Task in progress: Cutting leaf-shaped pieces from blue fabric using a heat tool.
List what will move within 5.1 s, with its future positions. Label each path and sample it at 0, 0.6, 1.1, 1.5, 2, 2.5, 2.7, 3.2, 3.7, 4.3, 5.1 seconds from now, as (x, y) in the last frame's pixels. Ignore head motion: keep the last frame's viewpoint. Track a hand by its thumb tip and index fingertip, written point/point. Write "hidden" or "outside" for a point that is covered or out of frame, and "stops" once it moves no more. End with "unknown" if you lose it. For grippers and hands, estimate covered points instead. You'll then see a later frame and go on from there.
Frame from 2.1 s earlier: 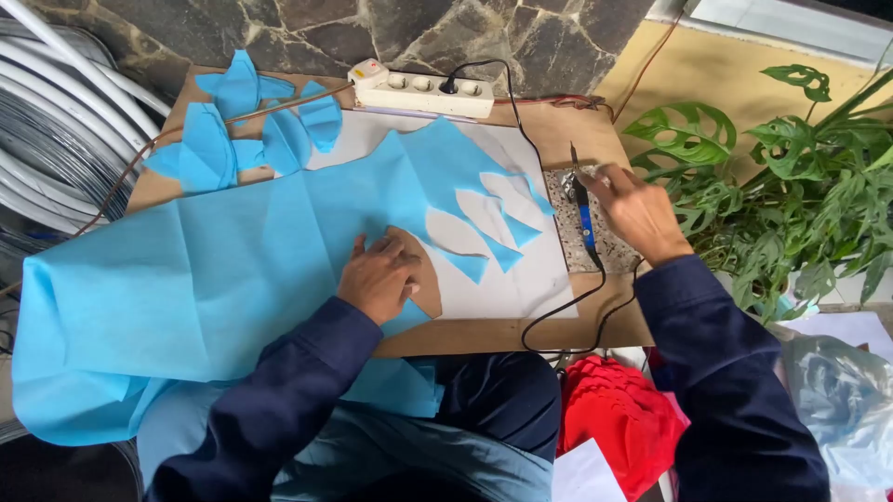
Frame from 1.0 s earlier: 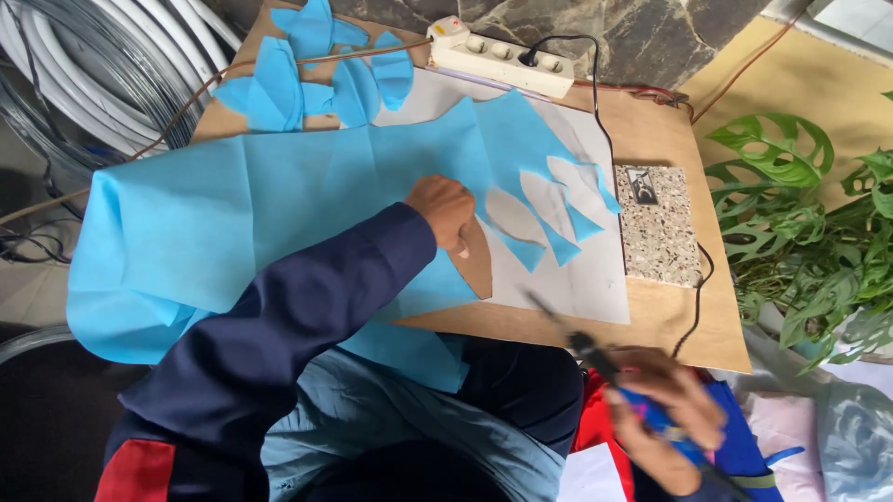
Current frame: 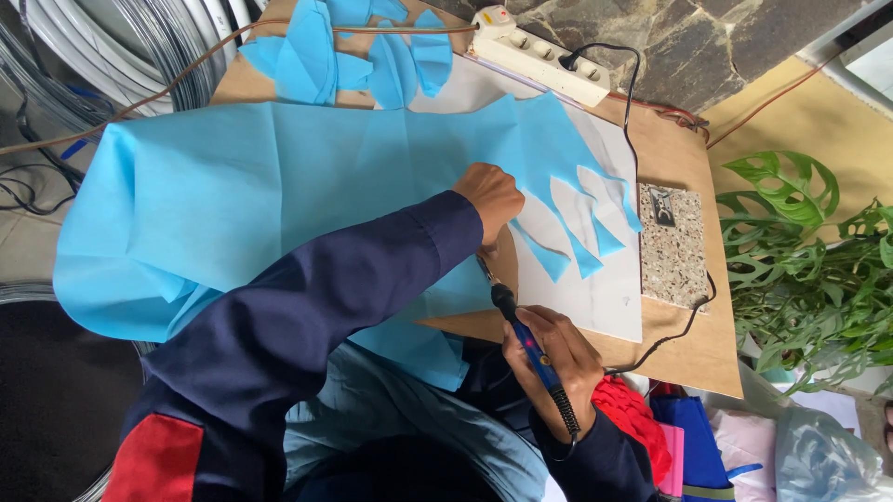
blue soldering iron: (525, 335) (522, 332) (536, 340) (548, 346) (559, 351) (570, 357) (576, 364) (582, 365) (591, 374) (598, 380) (591, 375)
left hand: (486, 250)/(489, 222) (483, 250)/(490, 223) (478, 238)/(489, 225) (474, 232)/(486, 230) (476, 240)/(483, 234) (483, 257)/(484, 236) (491, 268)/(482, 236) (502, 281)/(491, 241) (501, 281)/(486, 244) stops
right hand: (507, 322)/(517, 313) (503, 321)/(514, 310) (517, 329)/(528, 318) (530, 338)/(540, 327) (543, 342)/(552, 332) (555, 351)/(563, 342) (561, 356)/(570, 349) (565, 357)/(575, 351) (574, 366)/(583, 359) (583, 374)/(590, 367) (573, 365)/(586, 364)

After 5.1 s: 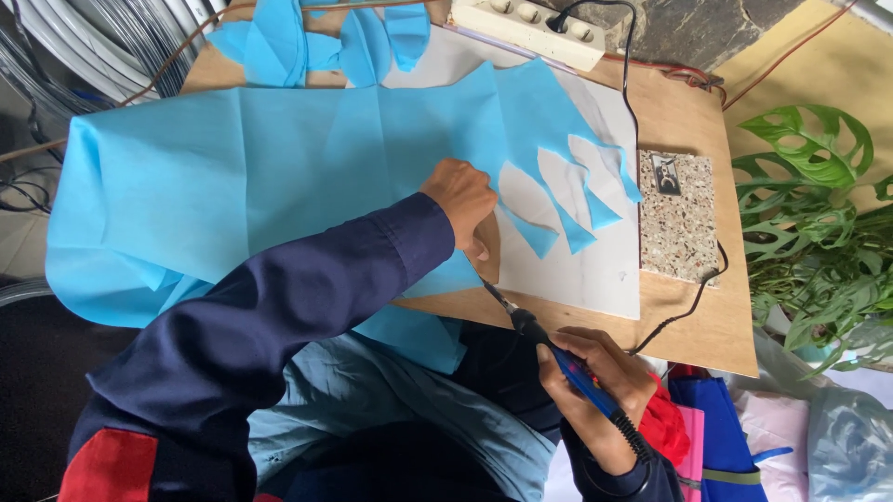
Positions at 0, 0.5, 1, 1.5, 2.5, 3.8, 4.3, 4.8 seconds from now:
blue soldering iron: (557, 356) (556, 356) (559, 361) (558, 361) (523, 328) (672, 327) (569, 187) (485, 179)
brown cardboard leaf template: (486, 243) (485, 243) (485, 245) (486, 245) (479, 236) (481, 233) (469, 214) (460, 208)
left hand: (486, 264)/(462, 218) (486, 263)/(461, 221) (484, 262)/(460, 221) (485, 262)/(461, 222) (463, 217)/(450, 197) (485, 256)/(455, 223) (489, 240)/(482, 226) (481, 241)/(480, 230)
right hand: (540, 346)/(553, 343) (541, 346)/(553, 346) (544, 351)/(554, 351) (543, 352)/(553, 351) (512, 314)/(522, 314) (657, 308)/(672, 299) (547, 178)/(560, 162) (469, 164)/(478, 169)

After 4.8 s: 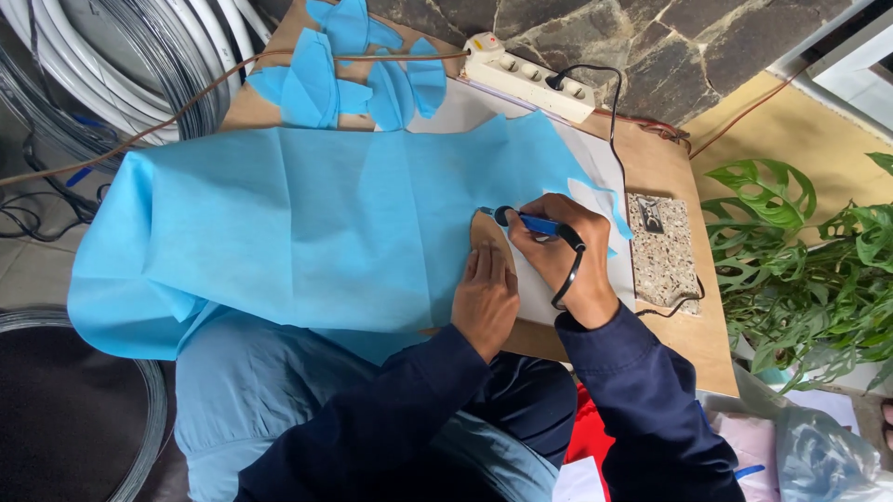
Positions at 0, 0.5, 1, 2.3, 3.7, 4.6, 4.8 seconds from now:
blue soldering iron: (530, 223) (516, 218) (512, 223) (517, 254) (538, 272) (567, 234) (570, 220)
left hand: (508, 276)/(506, 266) (507, 281)/(505, 268) (508, 286)/(506, 271) (512, 293)/(511, 289) (516, 297)/(520, 330) (515, 292)/(513, 286) (514, 285)/(511, 283)
right hand: (516, 209)/(524, 214) (501, 204)/(516, 214) (497, 208)/(512, 222) (508, 238)/(519, 258) (531, 262)/(535, 275) (552, 223)/(559, 221) (554, 210)/(557, 209)

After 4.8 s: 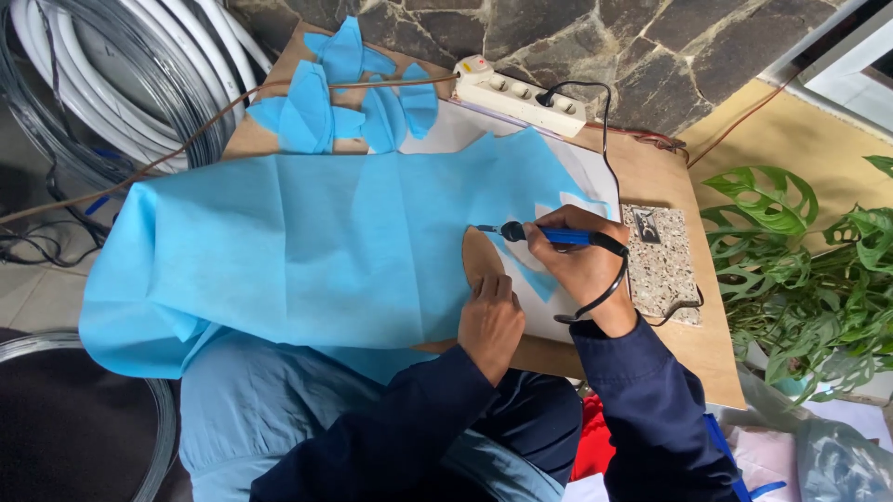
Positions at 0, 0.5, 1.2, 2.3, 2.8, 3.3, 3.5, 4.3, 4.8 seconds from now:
blue soldering iron: (548, 236) (524, 228) (512, 238) (543, 252) (718, 258) (660, 255) stops
left hand: (505, 299)/(503, 297) (497, 285)/(502, 285) (500, 289)/(502, 287) (504, 293)/(500, 287) (507, 297)/(500, 285) (510, 317)/(501, 288) (515, 318)/(505, 287) (510, 323)/(499, 283) (463, 301)/(485, 263)
right hand: (533, 226)/(537, 225) (510, 212)/(515, 223) (496, 222)/(505, 236) (527, 243)/(529, 243) (707, 250)/(717, 241) (676, 268)/(666, 251) (714, 268)/(706, 245) (502, 226)/(480, 208) (498, 263)/(498, 255)

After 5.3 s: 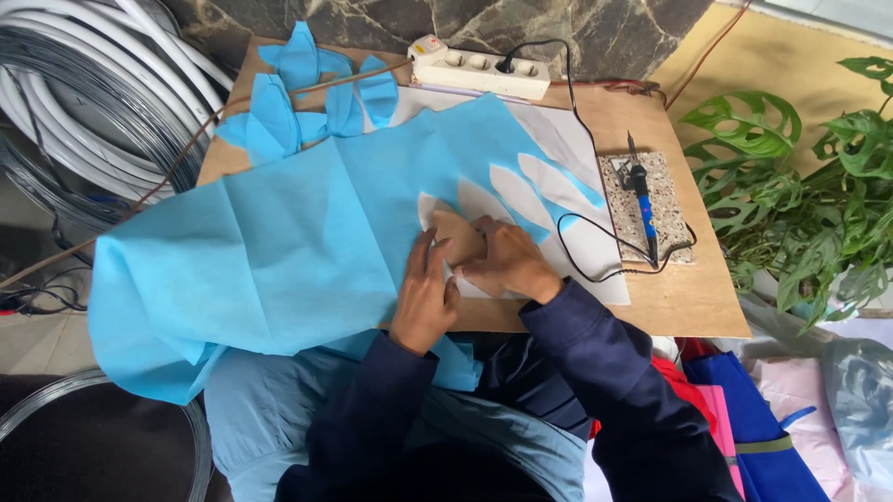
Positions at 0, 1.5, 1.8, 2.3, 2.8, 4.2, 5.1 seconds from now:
brown cardboard leaf template: (459, 241) (525, 241) (422, 234) stops
single blue fabric leaf: hidden (407, 273) (305, 244) (315, 237) (284, 280) (405, 289) (441, 319)
bunch of blue fabric leaves: (343, 107) (343, 107) (343, 107) (343, 107) (349, 97) (413, 276) (447, 305)
left hand: (450, 279)/(452, 239) (399, 270)/(399, 257) (294, 241)/(286, 234) (308, 242)/(245, 222) (276, 279)/(267, 269) (393, 294)/(383, 335) (441, 322)/(446, 336)
right hand: (460, 272)/(475, 231) (520, 232)/(513, 222) (415, 229)/(431, 236) (382, 155)/(378, 139) (335, 134)/(352, 127) (417, 356)/(419, 333) (448, 328)/(466, 294)

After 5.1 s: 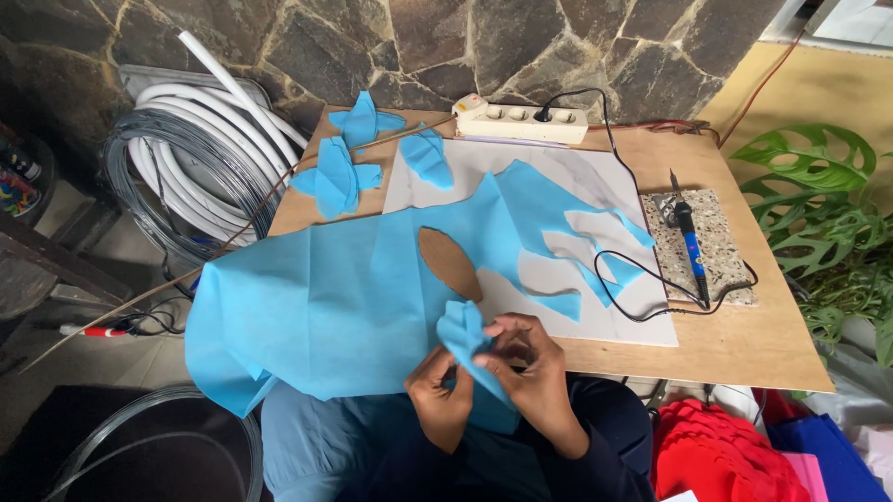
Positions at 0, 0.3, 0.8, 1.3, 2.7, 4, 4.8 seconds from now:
single blue fabric leaf: (467, 349) (473, 360) (488, 372) (479, 370) (494, 382) (475, 366) (470, 381)
bunch of blue fabric leaves: (472, 335) (471, 340) (482, 354) (483, 356) (494, 371) (472, 354) (474, 370)
left hand: (466, 352)/(472, 366) (449, 355)/(443, 374) (473, 354)/(475, 356) (462, 353)/(471, 349) (486, 369)/(495, 361) (465, 355)/(428, 391) (455, 372)/(442, 396)
right hand: (475, 358)/(492, 325) (486, 370)/(504, 365) (586, 289)/(603, 265) (501, 391)/(486, 389) (503, 360)/(513, 357) (504, 394)/(489, 397) (500, 402)/(490, 395)

